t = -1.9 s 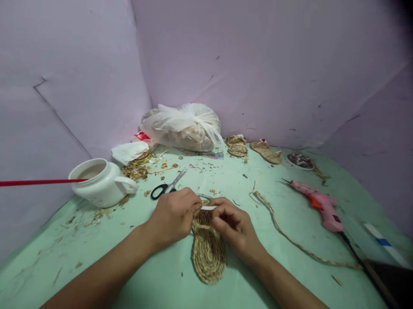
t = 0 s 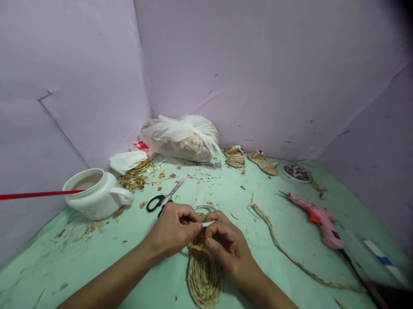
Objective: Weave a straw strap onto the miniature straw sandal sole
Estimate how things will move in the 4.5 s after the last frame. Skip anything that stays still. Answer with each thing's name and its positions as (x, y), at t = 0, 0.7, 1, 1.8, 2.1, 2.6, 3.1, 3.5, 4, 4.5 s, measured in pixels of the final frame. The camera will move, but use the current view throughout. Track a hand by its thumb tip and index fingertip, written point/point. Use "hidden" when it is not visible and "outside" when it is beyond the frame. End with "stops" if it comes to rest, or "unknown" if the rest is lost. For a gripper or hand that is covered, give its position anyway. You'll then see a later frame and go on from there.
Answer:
thin white tape roll: (204, 212) (202, 212) (204, 212) (204, 212) (203, 212) (189, 201) (194, 209) stops
left hand: (200, 228)/(201, 231) (192, 229)/(197, 235) (188, 230)/(196, 234) (192, 231)/(197, 233) (194, 217)/(201, 225) (191, 216)/(194, 225) (197, 225)/(199, 235) (197, 223)/(202, 231) (196, 221)/(201, 230) (195, 221)/(201, 230)
right hand: (207, 238)/(210, 247) (203, 246)/(204, 252) (204, 243)/(206, 251) (204, 243)/(207, 251) (207, 239)/(210, 247) (215, 227)/(214, 233) (213, 227)/(208, 230) (212, 226)/(210, 233) (211, 227)/(211, 234) (211, 230)/(213, 238)

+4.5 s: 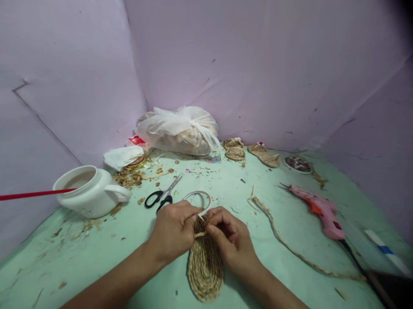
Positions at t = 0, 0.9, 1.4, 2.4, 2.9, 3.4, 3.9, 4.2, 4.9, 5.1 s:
woven straw sandal sole with strap: (205, 260) (205, 257) (205, 255) (199, 250) (202, 247) (200, 246) (199, 247) (199, 246) (195, 253) (196, 254)
thin white tape roll: (196, 203) (158, 176) stops
small piece of white tape: (201, 217) (198, 212) (197, 209) (167, 196) (185, 193) (190, 195) (187, 196) (192, 196) (190, 196) (187, 197)
left hand: (194, 216)/(200, 226) (199, 213)/(206, 213) (199, 212)/(197, 211) (185, 196)/(166, 200) (185, 192)/(185, 198) (188, 198)/(186, 204) (188, 198)/(185, 207) (193, 200)/(190, 204) (190, 198)/(188, 212) (185, 204)/(185, 212)
right hand: (210, 226)/(212, 234) (213, 220)/(216, 228) (212, 218)/(213, 223) (184, 198)/(184, 203) (195, 192)/(194, 195) (191, 197)/(189, 197) (190, 200)/(185, 202) (192, 196)/(194, 204) (196, 206)/(189, 208) (196, 207)/(188, 208)

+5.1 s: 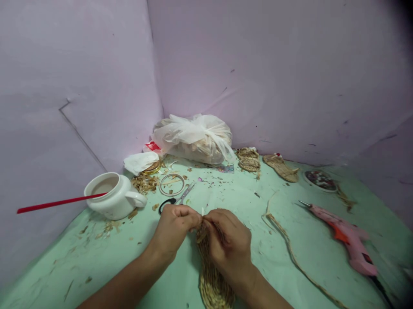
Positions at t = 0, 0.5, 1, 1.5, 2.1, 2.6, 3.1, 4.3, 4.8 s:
woven straw sandal sole with strap: (211, 274) (214, 266) (215, 266) (214, 272) (215, 269) (215, 268) (216, 270) (220, 280) (220, 274)
small piece of white tape: (203, 212) (204, 209) (204, 214) (200, 217) (203, 217) (209, 211) (208, 213) (202, 223) (207, 210)
left hand: (201, 219)/(200, 228) (200, 219)/(201, 231) (199, 217)/(200, 227) (200, 213)/(197, 222) (200, 214)/(198, 223) (207, 210)/(200, 228) (206, 218)/(206, 228) (203, 230)/(197, 226) (209, 213)/(207, 211)
right hand: (211, 223)/(203, 223) (205, 217)/(204, 211) (206, 218)/(206, 217) (216, 230)/(200, 222) (207, 221)/(200, 220) (212, 213)/(207, 213) (209, 214)/(207, 217) (203, 222)/(208, 237) (208, 212)/(209, 223)

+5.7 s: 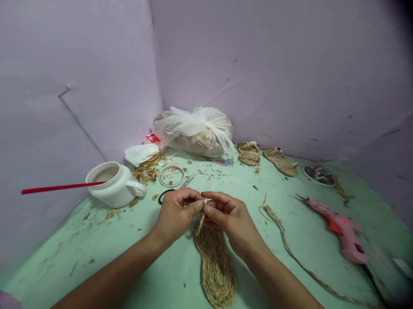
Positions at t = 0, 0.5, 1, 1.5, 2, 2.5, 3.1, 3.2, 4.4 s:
small piece of white tape: (206, 201) (210, 208) (209, 213) (209, 206) (208, 205) (207, 205) (207, 206) (211, 208) (215, 207)
left hand: (204, 203)/(203, 206) (206, 208)/(209, 215) (207, 217)/(206, 216) (210, 209)/(209, 214) (213, 212)/(206, 219) (211, 208)/(204, 217) (213, 211)/(209, 220) (217, 214)/(212, 225) (214, 211)/(212, 222)
right hand: (202, 206)/(203, 196) (208, 199)/(212, 207) (209, 203)/(211, 213) (210, 200)/(212, 211) (210, 202)/(211, 211) (209, 206)/(202, 205) (210, 202)/(210, 210) (211, 202)/(214, 213) (223, 205)/(217, 202)

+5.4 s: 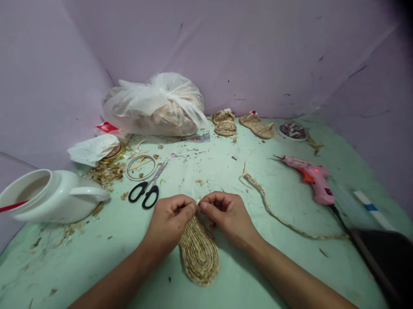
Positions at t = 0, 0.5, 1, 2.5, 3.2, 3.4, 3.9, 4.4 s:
right hand: (198, 205)/(201, 209) (199, 205)/(200, 210) (201, 207)/(195, 210) (201, 209)/(195, 210) (203, 208)/(200, 210) (202, 208)/(200, 211) (204, 210)/(203, 212) (203, 214)/(202, 215)

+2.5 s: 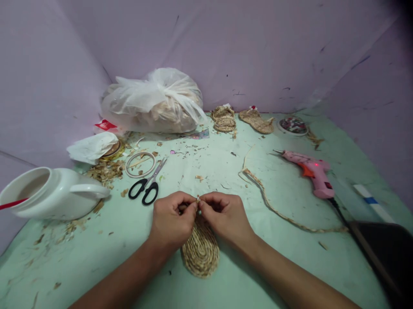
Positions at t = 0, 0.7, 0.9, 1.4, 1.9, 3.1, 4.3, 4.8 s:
small piece of white tape: (198, 200) (200, 204) (199, 204) (199, 199) (197, 202) (197, 205) (199, 204) (206, 206)
right hand: (200, 204)/(194, 206) (202, 203)/(199, 205) (201, 204)/(199, 207) (203, 206)/(202, 207) (201, 209)/(201, 210) (201, 207)/(197, 210) (204, 209)/(205, 209) (196, 213)/(201, 199)

